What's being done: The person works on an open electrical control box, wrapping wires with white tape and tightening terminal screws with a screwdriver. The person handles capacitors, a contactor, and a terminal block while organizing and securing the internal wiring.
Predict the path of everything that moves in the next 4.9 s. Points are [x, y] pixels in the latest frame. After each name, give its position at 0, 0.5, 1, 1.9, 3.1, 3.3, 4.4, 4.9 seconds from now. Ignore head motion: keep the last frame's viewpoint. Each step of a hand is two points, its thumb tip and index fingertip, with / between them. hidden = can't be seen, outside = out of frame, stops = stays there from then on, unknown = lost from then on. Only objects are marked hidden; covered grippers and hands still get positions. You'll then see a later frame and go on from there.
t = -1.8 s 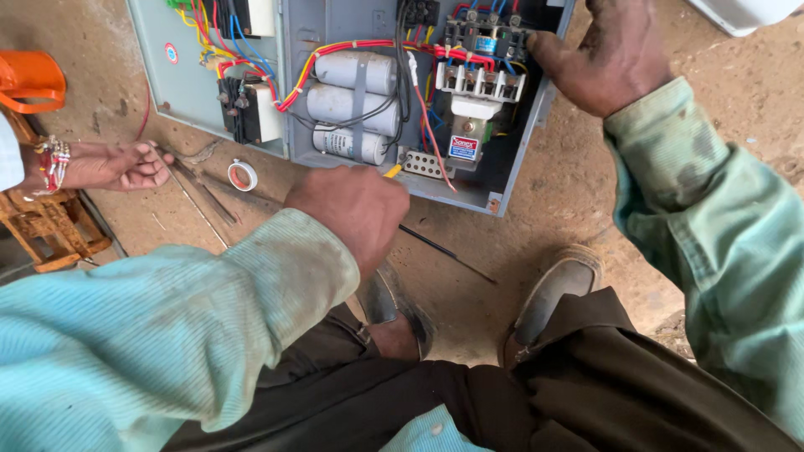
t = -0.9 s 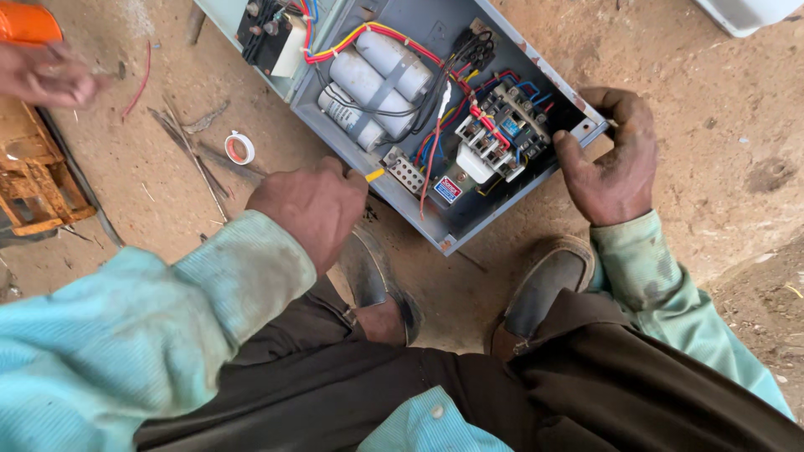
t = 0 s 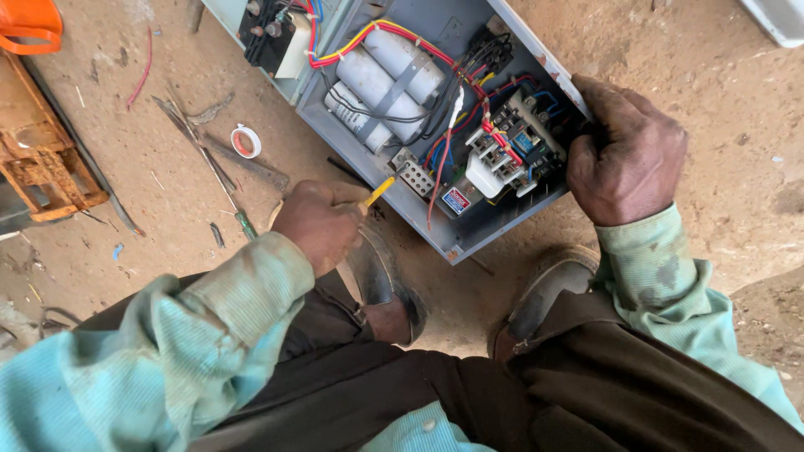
grey metal control box with hinged lid: [402, 85] [391, 82] [398, 79] [397, 79] [412, 74] [410, 76] [376, 65] [373, 59]
yellow-handled screwdriver: [378, 192] [380, 185] [380, 182] [393, 184] hidden hidden [285, 120] [370, 141]
left hand: [367, 208]/[370, 199] [364, 231]/[363, 222] [350, 230]/[350, 214] [378, 226]/[379, 218] [377, 196]/[376, 177] [375, 204]/[365, 201] [253, 172]/[254, 149] [325, 149]/[330, 145]
right hand: [596, 137]/[578, 78] [596, 129]/[581, 80] [599, 122]/[582, 74] [613, 121]/[595, 66] [615, 126]/[604, 72] [616, 120]/[602, 67] [556, 83]/[553, 23] [521, 30]/outside

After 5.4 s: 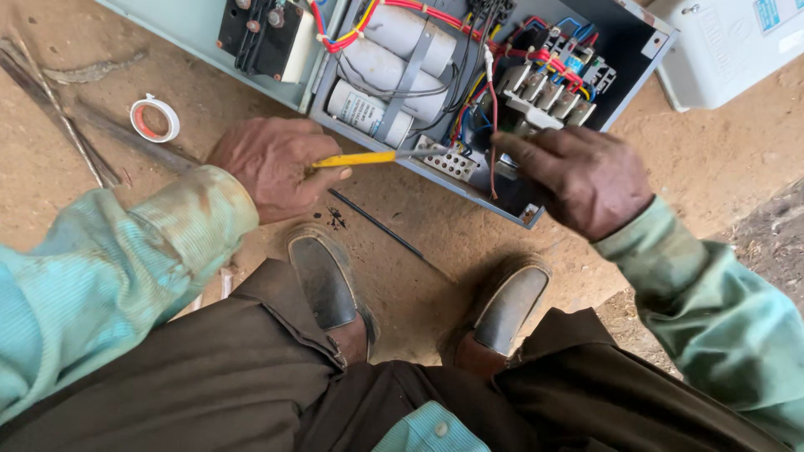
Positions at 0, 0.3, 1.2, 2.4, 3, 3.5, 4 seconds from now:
grey metal control box with hinged lid: [415, 69] [415, 69] [415, 69] [423, 90] [414, 91] [413, 91] [406, 90]
yellow-handled screwdriver: [371, 158] [302, 197] [303, 190] [391, 175] [464, 174] [465, 175] [471, 179]
left hand: [338, 174]/[326, 166] [257, 183]/[263, 182] [260, 171]/[264, 170] [349, 194]/[347, 173] [435, 175]/[424, 167] [439, 181]/[423, 172] [433, 202]/[420, 195]
right hand: [527, 159]/[509, 126] [491, 175]/[484, 148] [458, 181]/[462, 173] [509, 240]/[527, 218] [504, 233]/[512, 221] [502, 230]/[508, 219] [499, 232]/[506, 218]

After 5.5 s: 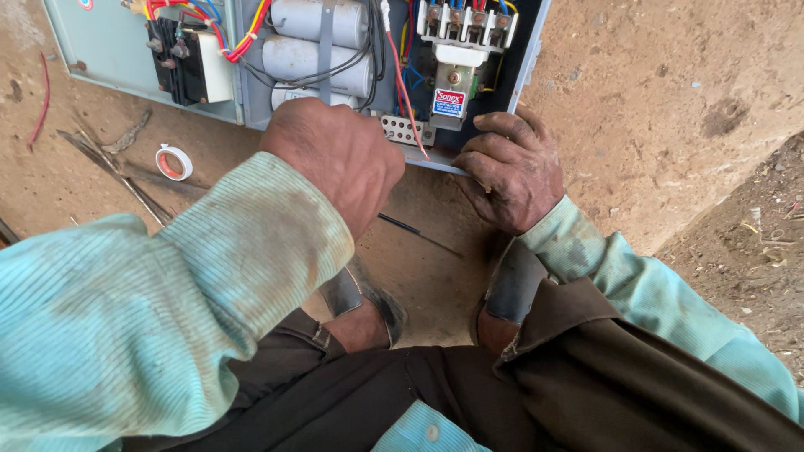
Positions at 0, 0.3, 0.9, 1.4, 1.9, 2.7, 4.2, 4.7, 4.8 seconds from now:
grey metal control box with hinged lid: [327, 60] [330, 63] [327, 64] [324, 62] [330, 53] [341, 40] outside outside outside
yellow-handled screwdriver: hidden [365, 139] [359, 142] [366, 138] [372, 148] [378, 136] [259, 187] stops
left hand: [349, 194]/[334, 187] [317, 188]/[300, 186] [308, 179]/[297, 180] [324, 193]/[291, 189] [343, 205]/[336, 194] [360, 178]/[347, 174] [171, 55]/[198, 72] outside outside
right hand: [459, 177]/[460, 162] [456, 173]/[456, 159] [458, 173]/[458, 159] [463, 173]/[465, 159] [464, 175]/[476, 164] [475, 175]/[488, 163] [495, 83]/outside outside outside

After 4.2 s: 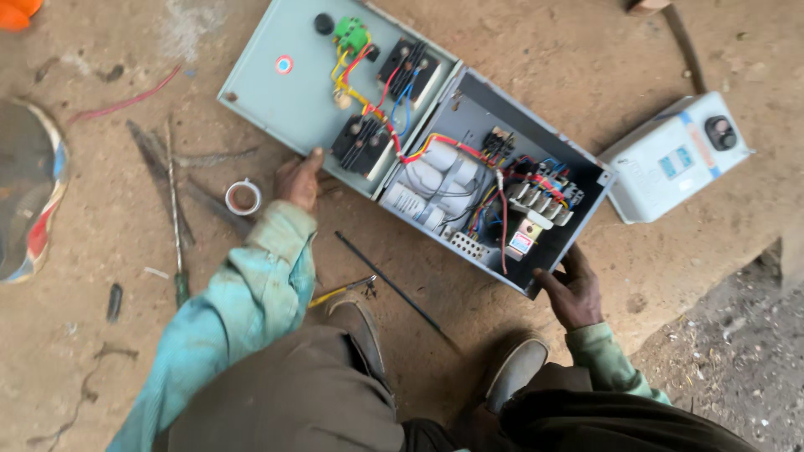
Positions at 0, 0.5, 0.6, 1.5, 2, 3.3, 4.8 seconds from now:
grey metal control box with hinged lid: [427, 151] [457, 35] [471, 8] outside stops
left hand: [313, 144]/[316, 162] [308, 25]/[311, 24] [318, 4]/[324, 3] [396, 136]/[404, 99] [498, 129]/[514, 97] [767, 299]/outside [772, 303]/outside
right hand: [537, 269]/[560, 230] [577, 187]/[610, 147] [604, 150]/[638, 111] [734, 137]/[793, 166] [683, 233]/[710, 230] [684, 331]/[674, 338] [690, 368]/[680, 364]

